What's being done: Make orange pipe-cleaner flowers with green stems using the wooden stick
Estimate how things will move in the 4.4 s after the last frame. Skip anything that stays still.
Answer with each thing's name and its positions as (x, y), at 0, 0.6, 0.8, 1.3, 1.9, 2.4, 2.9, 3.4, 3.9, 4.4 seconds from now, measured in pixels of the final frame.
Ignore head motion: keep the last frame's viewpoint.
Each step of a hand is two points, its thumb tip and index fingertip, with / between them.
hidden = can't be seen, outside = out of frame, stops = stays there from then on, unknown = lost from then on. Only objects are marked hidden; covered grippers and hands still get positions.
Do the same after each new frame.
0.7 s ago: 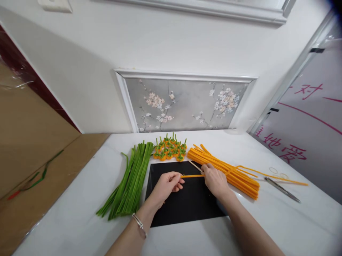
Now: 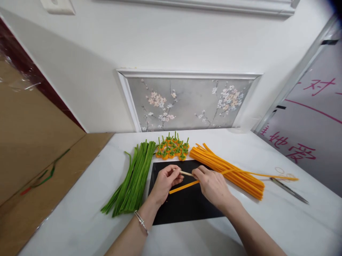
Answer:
thin wooden stick: (186, 173) (191, 181) (192, 187) (195, 189) (200, 192) (194, 171) (193, 172) (191, 169) (191, 171) (196, 182)
left hand: (183, 169)/(182, 171) (186, 179)/(188, 184) (190, 186)/(193, 193) (189, 182)/(190, 198) (193, 199)/(194, 200) (189, 179)/(191, 176) (190, 180)/(191, 178) (186, 175)/(189, 179) (185, 178)/(188, 183) (186, 184)/(190, 190)
right hand: (198, 175)/(194, 176) (198, 187)/(194, 184) (199, 186)/(195, 189) (197, 178)/(195, 183) (198, 180)/(197, 186) (195, 185)/(197, 193) (194, 186)/(198, 196) (195, 188)/(196, 196) (195, 185)/(199, 193) (195, 174)/(193, 176)

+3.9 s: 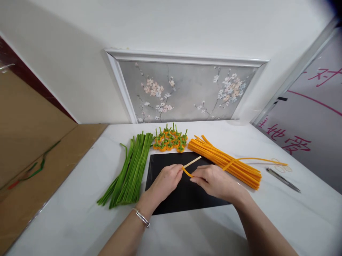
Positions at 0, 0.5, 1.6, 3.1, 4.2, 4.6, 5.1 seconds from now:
orange pipe cleaner: (188, 174) (190, 174) (195, 176) (194, 168) (193, 169) (196, 172) (192, 177)
thin wooden stick: (189, 164) (193, 175) (201, 182) (198, 174) (198, 175) (202, 180) (197, 170)
left hand: (182, 171)/(185, 175) (183, 177)/(187, 182) (193, 182)/(192, 188) (188, 175)/(194, 176) (193, 179)/(196, 182) (193, 181)/(197, 177) (187, 174)/(194, 166)
right hand: (192, 178)/(196, 185) (193, 167)/(191, 168) (196, 168)/(195, 171) (197, 161)/(196, 163) (197, 161)/(195, 164) (198, 163)/(200, 170) (194, 185)/(204, 192)

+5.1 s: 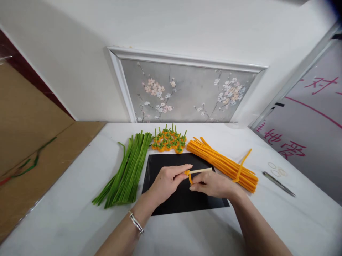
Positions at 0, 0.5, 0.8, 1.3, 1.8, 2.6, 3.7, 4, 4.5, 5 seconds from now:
orange pipe cleaner: (190, 178) (189, 181) (190, 177) (191, 176) (187, 177) (192, 175) (189, 177) (188, 177) (196, 174) (192, 174)
thin wooden stick: (196, 171) (192, 173) (194, 177) (198, 178) (190, 167) (196, 179) (193, 169) (190, 169) (201, 181) (191, 165)
left hand: (185, 175)/(193, 167) (184, 175)/(189, 170) (185, 178)/(190, 172) (188, 178)/(196, 172) (181, 172)/(187, 168) (186, 179)/(192, 180) (184, 172)/(188, 168) (182, 171)/(185, 169) (192, 181)/(195, 181) (183, 170)/(188, 164)
right hand: (192, 187)/(202, 194) (193, 189)/(203, 197) (194, 170)/(194, 174) (196, 171)/(198, 178) (193, 185)/(198, 193) (194, 167)/(193, 171) (193, 186)/(200, 196) (193, 180)/(197, 189) (198, 165)/(199, 170) (196, 183)/(206, 190)

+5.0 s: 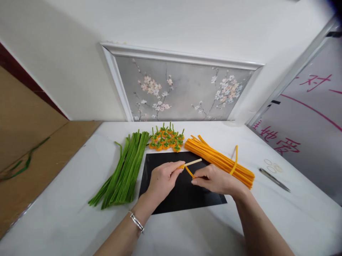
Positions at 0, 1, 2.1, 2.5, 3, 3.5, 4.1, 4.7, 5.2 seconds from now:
orange pipe cleaner: (190, 173) (194, 174) (188, 170) (184, 172) (184, 173) (191, 175) (182, 174) (188, 170) (189, 174)
thin wooden stick: (189, 164) (198, 181) (186, 166) (181, 162) (185, 172) (195, 179) (182, 164) (191, 173) (193, 176)
left hand: (181, 169)/(186, 163) (188, 181)/(194, 182) (182, 171)/(187, 172) (175, 167)/(181, 167) (181, 175)/(185, 173) (187, 181)/(191, 175) (175, 169)/(181, 166) (181, 175)/(186, 172) (183, 177)/(192, 166)
right hand: (194, 181)/(204, 189) (195, 163)/(196, 168) (191, 163)/(192, 170) (190, 177)/(195, 186) (190, 168)/(188, 171) (192, 167)/(194, 172) (189, 180)/(193, 188) (191, 163)/(189, 165) (192, 167)/(193, 173)

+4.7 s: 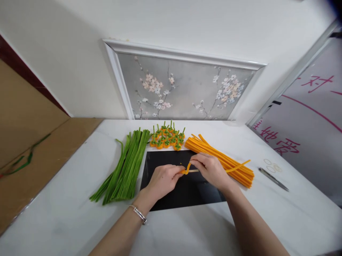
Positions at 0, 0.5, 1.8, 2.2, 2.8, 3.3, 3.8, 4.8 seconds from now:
thin wooden stick: (191, 171) (194, 173) (194, 175) (192, 171) (187, 167) (190, 170) (193, 172) (186, 165)
left hand: (181, 173)/(186, 169) (183, 175)/(192, 164) (185, 175)/(190, 177) (187, 172)/(190, 173) (181, 170)/(186, 165) (183, 173)/(187, 170) (185, 174)/(191, 166) (182, 168)/(187, 167)
right hand: (192, 161)/(189, 163) (192, 165)/(193, 171) (192, 161)/(192, 165) (193, 163)/(197, 172) (191, 183)/(201, 188) (191, 165)/(191, 170) (192, 166)/(195, 174) (188, 165)/(188, 168)

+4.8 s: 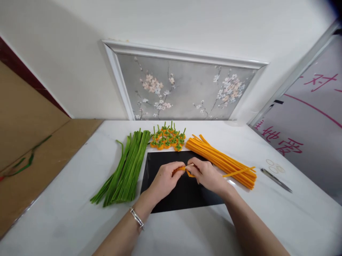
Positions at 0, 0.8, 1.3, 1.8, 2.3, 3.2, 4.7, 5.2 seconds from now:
thin wooden stick: (187, 166) (179, 172) (183, 174) (182, 170) (182, 170) (178, 175) (177, 174) (176, 172)
left hand: (183, 170)/(188, 169) (182, 172)/(186, 172) (186, 174)/(191, 174) (183, 171)/(190, 166) (181, 170)/(187, 166) (190, 176)/(189, 179) (190, 175)/(190, 177) (185, 171)/(190, 165)
right hand: (189, 166)/(189, 170) (189, 167)/(186, 169) (193, 164)/(192, 168) (190, 180)/(204, 186) (192, 175)/(197, 184) (193, 164)/(195, 173) (193, 167)/(196, 175) (192, 178)/(202, 186)

